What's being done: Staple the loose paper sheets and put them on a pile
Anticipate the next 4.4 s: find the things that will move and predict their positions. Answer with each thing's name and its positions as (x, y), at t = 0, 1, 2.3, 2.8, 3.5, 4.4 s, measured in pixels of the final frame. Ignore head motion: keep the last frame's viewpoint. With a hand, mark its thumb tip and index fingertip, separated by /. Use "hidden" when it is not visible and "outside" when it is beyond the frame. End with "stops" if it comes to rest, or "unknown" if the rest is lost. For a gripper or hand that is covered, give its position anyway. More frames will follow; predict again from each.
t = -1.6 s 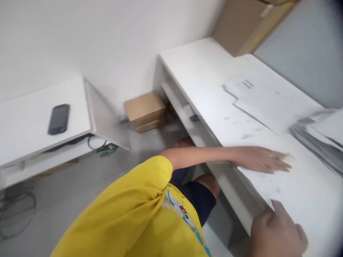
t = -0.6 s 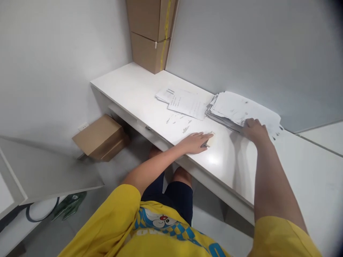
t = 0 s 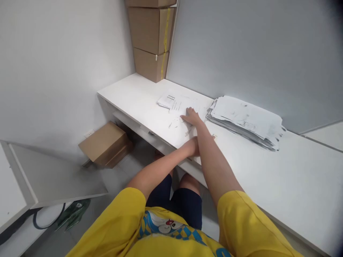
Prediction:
paper sheet with short text lines: (185, 107) (252, 161) (227, 173) (223, 174) (226, 168) outside
right hand: (183, 115)/(187, 109) (272, 184)/(302, 174) (222, 189)/(221, 173) (222, 189)/(216, 172) (220, 182)/(220, 164) (325, 158)/outside

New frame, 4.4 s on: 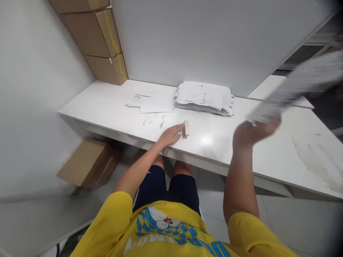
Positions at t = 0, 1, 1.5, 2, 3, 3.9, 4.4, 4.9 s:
cream stapler: (186, 129) (186, 129) (186, 129) (186, 129) (186, 129) (186, 129) (185, 125) (179, 126)
paper sheet with short text lines: (297, 86) (211, 101) stops
paper sheet with black-blotched edges: (156, 103) (154, 110) (148, 115) (182, 106) (203, 147) (189, 142) (181, 138) (177, 137)
left hand: (178, 135)/(184, 126) (179, 137)/(181, 135) (180, 137)/(183, 129) (177, 135)/(179, 130) (179, 134)/(191, 128) (169, 121)/(173, 120) (177, 126)/(181, 124) (173, 123)/(177, 121)
right hand: (252, 115)/(260, 98) (157, 115)/(163, 107) (153, 128)/(155, 117) (195, 135)/(193, 130) (194, 158)/(194, 153) (173, 140)/(169, 146) (186, 130)/(182, 127) (178, 117)/(179, 115)

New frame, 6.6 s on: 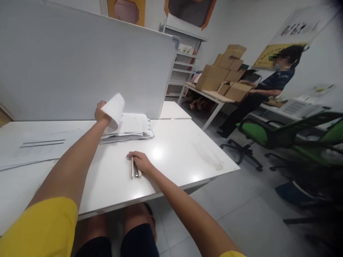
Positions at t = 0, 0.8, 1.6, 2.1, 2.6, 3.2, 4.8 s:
cream stapler: (135, 168) (136, 168) (143, 168) (137, 171) (137, 173) (139, 169) (130, 176)
paper sheet with black-blotched edges: (113, 111) (127, 130) stops
paper sheet with two black bars: (40, 146) hidden (69, 172) (106, 204) (131, 218) (135, 208) (93, 100)
right hand: (135, 158)/(128, 158) (131, 158)/(128, 152) (139, 161)/(136, 155) (130, 165)/(129, 160) (127, 165)/(127, 159) (131, 161)/(129, 158) (131, 154)/(125, 154)

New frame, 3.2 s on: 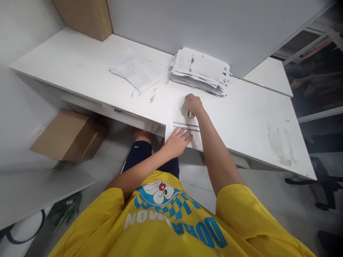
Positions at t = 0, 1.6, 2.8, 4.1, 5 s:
paper sheet with two black bars: (185, 131) outside (206, 66) stops
paper sheet with faint form print: (138, 71) (138, 71) (152, 114) (176, 129) (182, 124)
left hand: (183, 144)/(190, 136) (193, 50)/(204, 36) (148, 130)/(155, 122) (169, 145)/(179, 138) (192, 140)/(196, 134)
right hand: (187, 101)/(185, 98) (197, 91)/(188, 90) (189, 97)/(183, 98) (189, 99)/(186, 97) (183, 102)/(182, 97)

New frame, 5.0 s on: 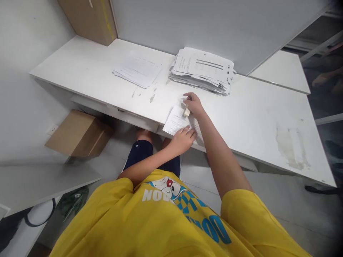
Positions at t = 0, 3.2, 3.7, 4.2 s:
paper sheet with faint form print: (181, 123) (203, 67) stops
left hand: (191, 140)/(196, 133) (150, 79)/(143, 73) (145, 88)/(138, 78) (140, 95)/(143, 93)

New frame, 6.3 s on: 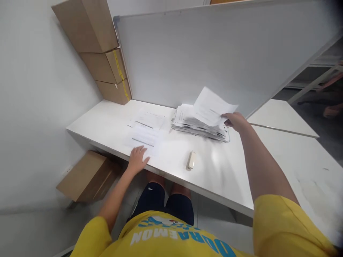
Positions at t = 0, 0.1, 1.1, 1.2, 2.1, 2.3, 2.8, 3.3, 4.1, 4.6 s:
paper sheet with one black bar: (145, 138) (145, 146) (156, 156) (158, 161) (174, 173) (172, 175) (163, 165) (159, 169) (197, 184) (200, 181)
white printed paper sheet: hidden hidden (144, 158) (151, 160) stops
left hand: (148, 156)/(148, 149) (147, 162)/(148, 155) (157, 171)/(161, 170) (159, 176)/(163, 175) (156, 176)/(164, 171) (149, 170)/(147, 158) (152, 161)/(152, 158) unknown

